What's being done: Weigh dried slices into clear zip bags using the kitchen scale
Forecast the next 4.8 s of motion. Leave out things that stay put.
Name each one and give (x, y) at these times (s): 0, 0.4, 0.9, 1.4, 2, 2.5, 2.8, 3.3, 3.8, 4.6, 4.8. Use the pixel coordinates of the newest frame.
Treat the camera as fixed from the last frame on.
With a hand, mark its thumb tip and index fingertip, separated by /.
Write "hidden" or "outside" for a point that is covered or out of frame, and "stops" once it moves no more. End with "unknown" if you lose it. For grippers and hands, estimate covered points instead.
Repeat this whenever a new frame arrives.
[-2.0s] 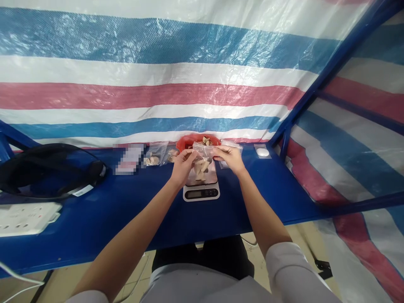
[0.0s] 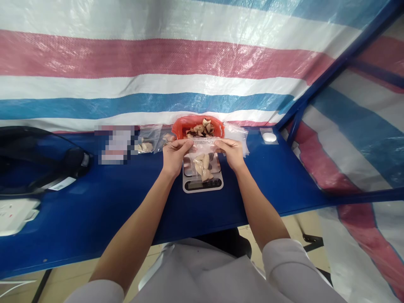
left hand: (193, 141)/(192, 143) (192, 142)/(191, 145) (193, 144)/(192, 147) (196, 145)/(194, 147) (198, 147)/(196, 148) (199, 148)/(198, 147) (199, 148)/(197, 148) (201, 149)/(200, 151) (204, 150)/(202, 149) (199, 147)/(197, 150) (200, 148)/(198, 150)
right hand: (215, 141)/(214, 141) (212, 141)/(211, 143) (209, 142)/(209, 145) (208, 144)/(208, 145) (207, 146)/(206, 147) (208, 146)/(207, 147) (209, 146)/(208, 147) (209, 147)/(206, 148) stops

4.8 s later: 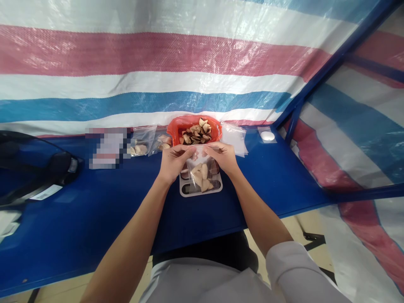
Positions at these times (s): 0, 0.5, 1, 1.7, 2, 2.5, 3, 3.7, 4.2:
clear zip bag of dried slices: (201, 171) (201, 170) (198, 170) (195, 167) (179, 162) (141, 136) (142, 141) (144, 140) (142, 136)
left hand: (197, 149)/(195, 151) (197, 148)/(195, 151) (194, 148)/(193, 151) (184, 144)/(185, 146) (160, 140)/(161, 142) (123, 130)/(126, 128) (137, 140)/(140, 132) (144, 141)/(147, 134) (153, 145)/(154, 138)
right hand: (203, 147)/(203, 150) (202, 150)/(201, 152) (206, 147)/(205, 151) (204, 147)/(202, 148) (182, 153)/(182, 151) (142, 124)/(140, 125) unknown

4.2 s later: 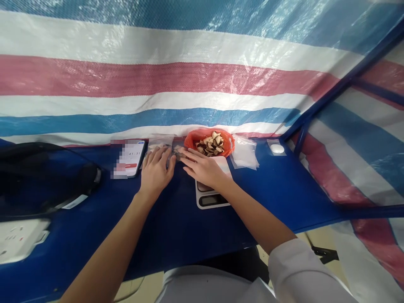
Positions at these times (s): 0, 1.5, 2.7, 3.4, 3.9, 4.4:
clear zip bag: hidden (247, 152) (244, 153) (218, 169) (214, 159) (188, 172)
left hand: (174, 157)/(173, 150) (191, 177)/(189, 166) (190, 175)/(189, 167) (210, 158)/(210, 149) (199, 156)/(195, 151) (188, 153)/(190, 151)
right hand: (185, 166)/(178, 161) (237, 168)/(233, 160) (246, 153)/(242, 151) (232, 160)/(225, 157) (227, 145)/(215, 148) (195, 147)/(191, 143)

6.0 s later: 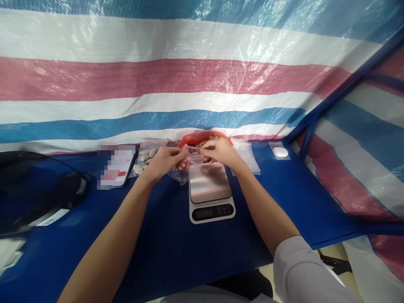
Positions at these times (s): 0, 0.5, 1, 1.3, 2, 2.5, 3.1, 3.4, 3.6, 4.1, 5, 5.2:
clear zip bag: (187, 165) (196, 159) (196, 160) (196, 160) (197, 158) (195, 158) (195, 159) (195, 157) (194, 158) (192, 158) (180, 153) (180, 152)
left hand: (192, 151)/(186, 164) (201, 159)/(191, 138) (206, 166)/(192, 140) (204, 166)/(194, 141) (203, 164)/(195, 143) (203, 164)/(195, 143) (205, 165)/(195, 142) (204, 164)/(194, 142) (205, 165)/(194, 141) (204, 164)/(195, 142) (193, 151)/(186, 136) (194, 151)/(185, 137)
right hand: (200, 152)/(199, 156) (204, 152)/(203, 156) (198, 152)/(198, 156) (199, 152)/(201, 160) (198, 146)/(194, 148) (196, 153)/(194, 160) (193, 156)/(190, 156) (200, 147)/(197, 146) (200, 152)/(198, 152) (202, 150)/(199, 153) (212, 149)/(209, 150) (205, 151)/(203, 152)

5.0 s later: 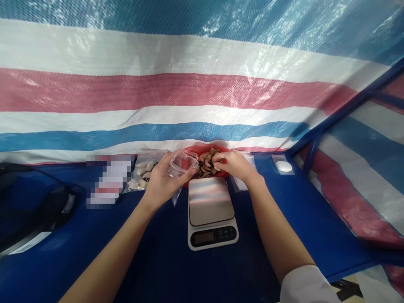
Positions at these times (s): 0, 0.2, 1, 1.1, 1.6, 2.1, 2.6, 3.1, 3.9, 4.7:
clear zip bag: (181, 170) (181, 169) (179, 168) (179, 169) (181, 170) (191, 176) (191, 175) (193, 177) (188, 171) (187, 170)
left hand: (196, 169)/(188, 152) (196, 169)/(187, 152) (191, 169)/(183, 152) (192, 169)/(184, 152) (193, 170)/(187, 153) (202, 179)/(198, 159) (204, 179)/(200, 159) (204, 180)/(202, 166) (200, 173)/(191, 155) (198, 173)/(189, 154)
right hand: (215, 163)/(211, 163) (207, 165)/(205, 165) (195, 165)/(194, 165) (195, 164)/(194, 163) (197, 163)/(196, 163) (199, 169)/(198, 168) (199, 169)/(197, 174) (198, 171)/(197, 177) (212, 159)/(207, 157) (218, 154)/(217, 155)

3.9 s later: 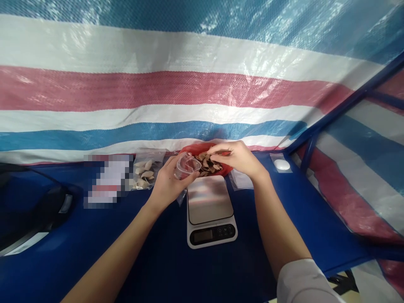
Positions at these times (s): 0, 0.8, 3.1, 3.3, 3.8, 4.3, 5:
clear zip bag: (186, 170) (185, 169) (193, 178) (192, 179) (189, 178) (188, 178) (187, 174)
left hand: (198, 172)/(190, 154) (197, 172)/(188, 153) (203, 183)/(201, 159) (205, 184)/(201, 158) (205, 182)/(196, 155) (203, 181)/(196, 156) (199, 175)/(190, 154)
right hand: (211, 158)/(206, 156) (217, 153)/(216, 154) (201, 175)/(206, 183) (200, 176)/(204, 184) unknown

